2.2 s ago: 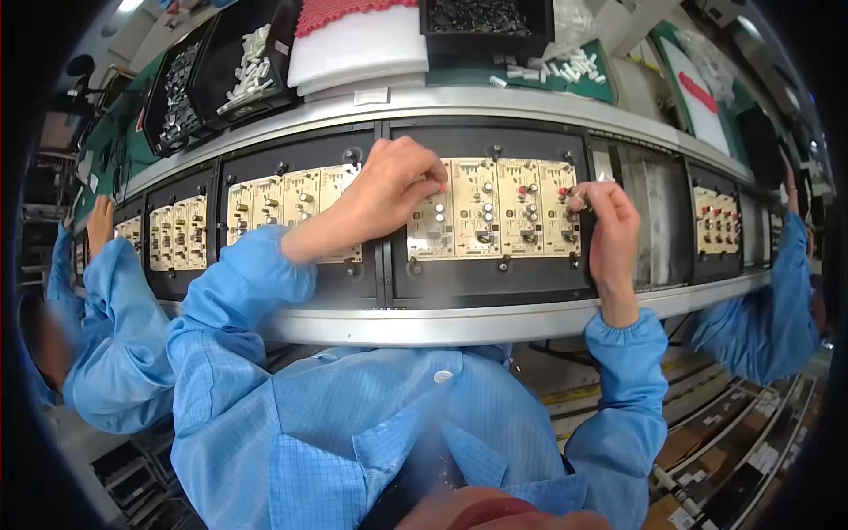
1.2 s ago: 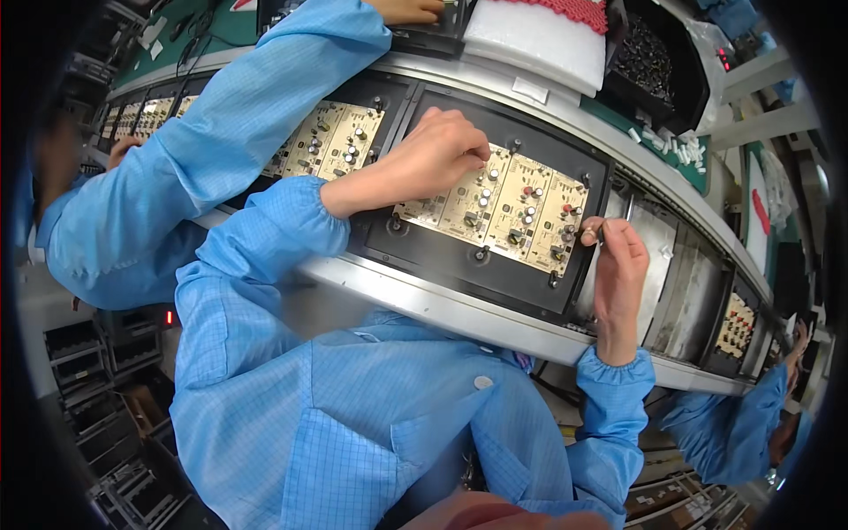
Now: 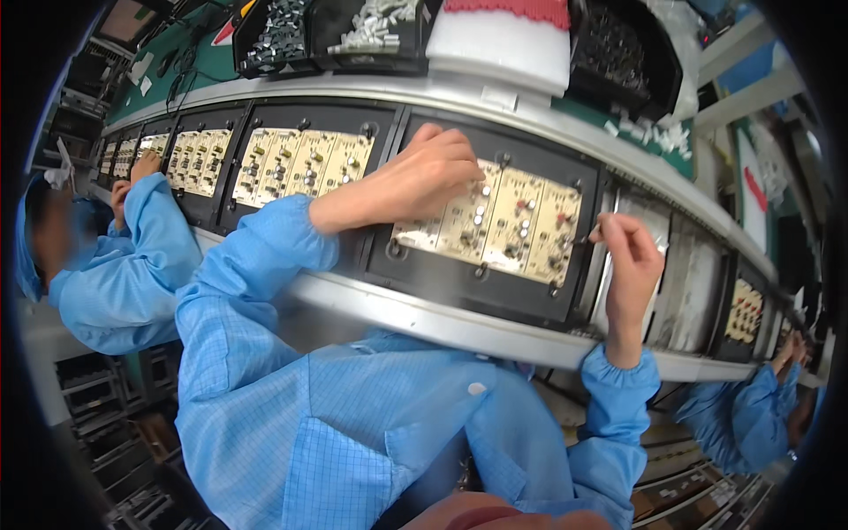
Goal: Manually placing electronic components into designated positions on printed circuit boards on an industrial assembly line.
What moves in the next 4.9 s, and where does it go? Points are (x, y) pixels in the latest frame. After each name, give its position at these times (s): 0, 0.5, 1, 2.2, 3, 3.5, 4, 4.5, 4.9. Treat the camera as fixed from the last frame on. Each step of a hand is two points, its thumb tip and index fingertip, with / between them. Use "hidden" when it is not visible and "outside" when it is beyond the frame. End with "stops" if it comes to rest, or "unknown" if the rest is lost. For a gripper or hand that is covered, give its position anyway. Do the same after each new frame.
small black electronic component: (598, 229) (509, 231) (439, 261) (498, 251) stops
small red electronic component: hidden hidden hidden (407, 176) hidden hidden (482, 205) stops
small white connector: hidden hidden hidden (622, 138) (609, 169) (587, 178) (563, 188) (565, 199) (566, 200)
left hand: (464, 193)/(481, 181) (511, 34)/(518, 24) (551, 37)/(543, 35) (408, 181)/(408, 171) (460, 186)/(461, 184) (461, 187)/(466, 189) (410, 175)/(417, 169) (409, 187)/(414, 180) (412, 190)/(418, 182)
right hand: (609, 223)/(601, 219) (522, 239)/(520, 224) (481, 252)/(485, 246) (626, 147)/(629, 140) (616, 175)/(619, 173) unknown

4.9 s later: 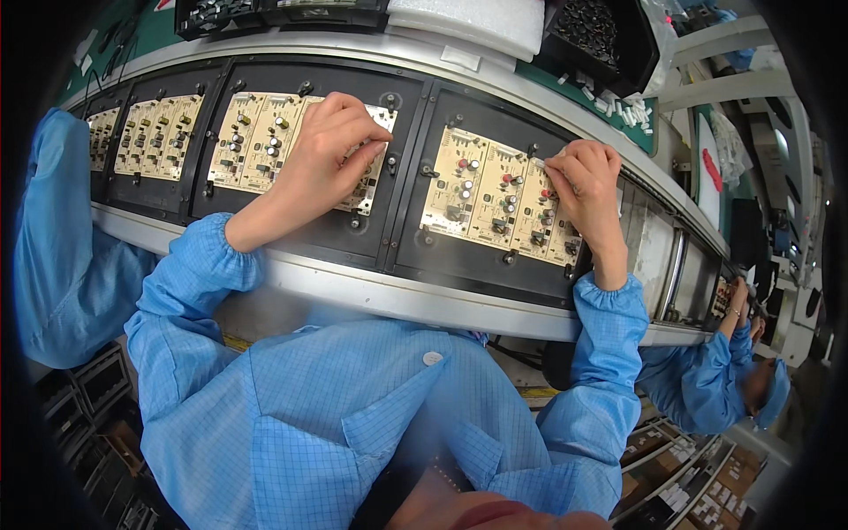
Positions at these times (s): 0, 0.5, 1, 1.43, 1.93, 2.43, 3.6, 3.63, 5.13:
small black electronic component: hidden hidden hidden hidden (409, 195) (405, 196) (429, 202) stops
left hand: (373, 147)/(382, 138) (358, 113)/(365, 100) outside outside (345, 107)/(349, 96) (298, 118)/(303, 110) (306, 123)/(310, 116) (309, 127)/(313, 119) (436, 145)/(439, 142)
right hand: (553, 172)/(554, 164) (594, 85)/(593, 68) (587, 25)/(592, 19) (550, 155)/(550, 140) (389, 205)/(395, 197) (378, 207)/(383, 202) (433, 193)/(434, 181) (463, 154)/(466, 140) outside/(596, 6)

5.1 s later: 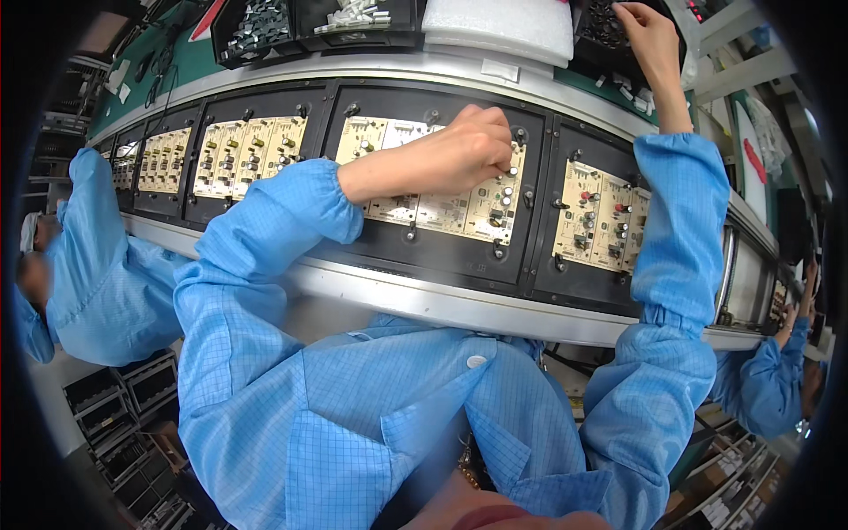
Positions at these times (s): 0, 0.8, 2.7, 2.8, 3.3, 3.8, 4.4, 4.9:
small red electronic component: (506, 170) (541, 185) stops
small black electronic component: hidden (528, 179) (492, 225) stops
small red electronic component: hidden hidden (467, 163) (487, 170) hidden hidden hidden hidden
small black electronic component: hidden hidden hidden hidden hidden (586, 120) (502, 195) (480, 210)
left hand: (498, 174)/(501, 172) outside (445, 171)/(446, 162) (468, 174)/(471, 167) (491, 167)/(490, 165) (494, 178)/(502, 178) (452, 43)/(464, 35) outside
right hand: (620, 10)/(627, 15) (526, 180)/(525, 163) (591, 31)/(600, 26) (602, 20)/(609, 17) (621, 27)/(618, 27) (590, 122)/(584, 120) (500, 201)/(498, 183) (474, 221)/(475, 213)

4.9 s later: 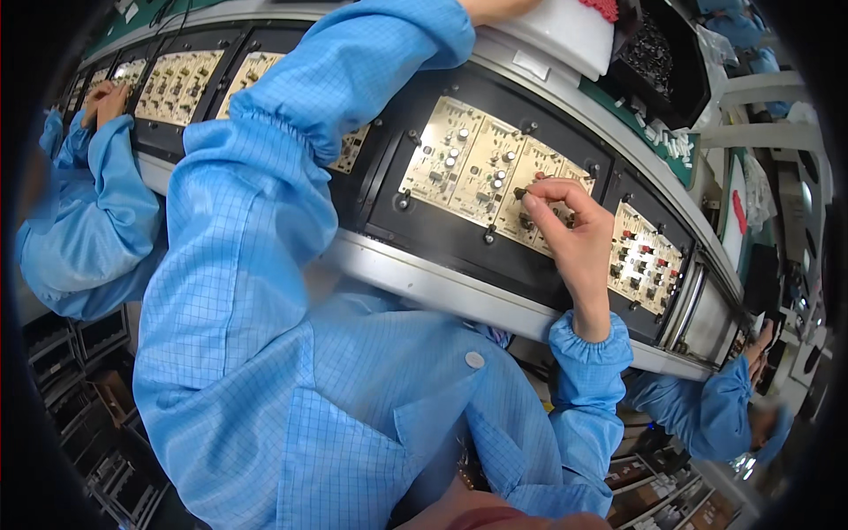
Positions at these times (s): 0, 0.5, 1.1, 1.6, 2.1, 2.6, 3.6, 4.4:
small black electronic component: (521, 193) (491, 203) (489, 201) (533, 203) stops
small red electronic component: hidden hidden hidden (522, 155) hidden hidden hidden (559, 180)
left hand: outside (526, 87)/(525, 80) (470, 129)/(475, 124) (547, 145)/(554, 143) (554, 151)/(560, 150) (561, 153)/(561, 153) outside (520, 101)/(528, 96)
right hand: (529, 202)/(531, 195) (496, 212)/(504, 209) (495, 207)/(501, 203) (649, 51)/(650, 49) (659, 46)/(659, 46) (683, 58)/(683, 60) (772, 229)/(772, 219) (531, 221)/(539, 218)

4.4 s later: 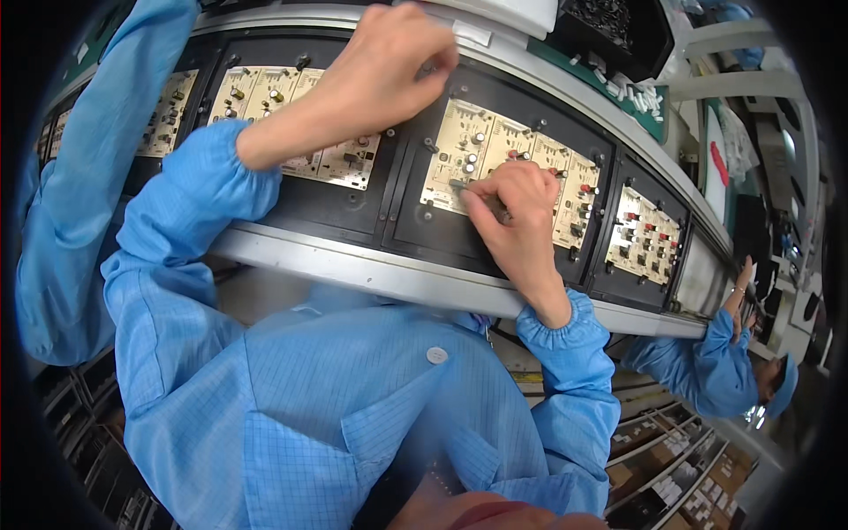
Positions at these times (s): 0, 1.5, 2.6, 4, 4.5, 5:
small black electronic component: (457, 185) (491, 192) stops
small red electronic component: hidden (535, 128) hidden (510, 145) stops
small white connector: hidden hidden hidden (660, 115) (569, 143) (576, 149)
left hand: (443, 71)/(450, 64) (515, 129)/(518, 122) (510, 133)/(518, 128) (438, 252)/(430, 224) (463, 236)/(435, 206) (464, 230)/(443, 204)
right hand: (475, 201)/(483, 197) (597, 174)/(605, 169) (588, 172)/(598, 169) (656, 116)/(658, 115) (582, 151)/(583, 141) (585, 159)/(589, 152)

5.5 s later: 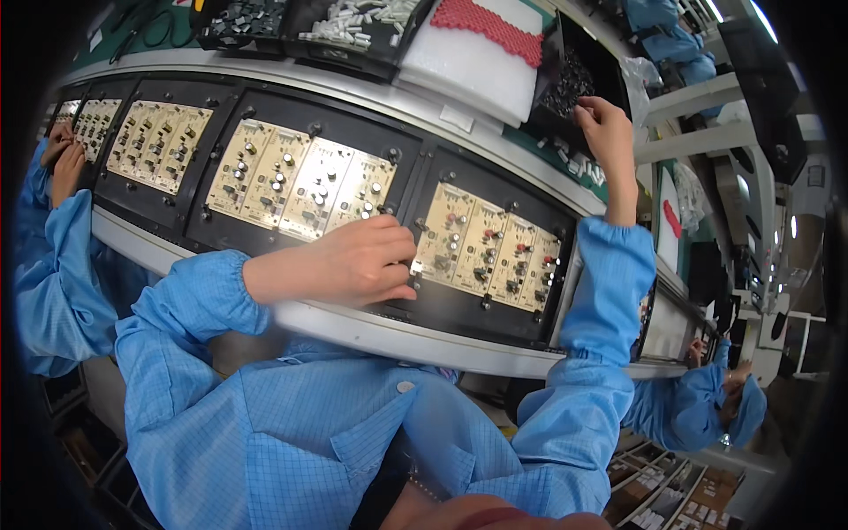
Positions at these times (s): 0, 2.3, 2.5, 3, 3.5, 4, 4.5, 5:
left hand: (404, 297)/(386, 275) (353, 157)/(358, 147) (359, 163)/(363, 153) (357, 167)/(361, 161) (358, 173)/(362, 164) (360, 173)/(364, 163) (395, 196)/(400, 189) (441, 195)/(443, 194)
right hand: (573, 109)/(580, 103) (385, 259)/(379, 241) (382, 263)/(382, 253) (385, 264)/(382, 256) (390, 265)/(389, 257) (398, 266)/(392, 256) (565, 90)/(571, 82) (561, 79)/(568, 81)

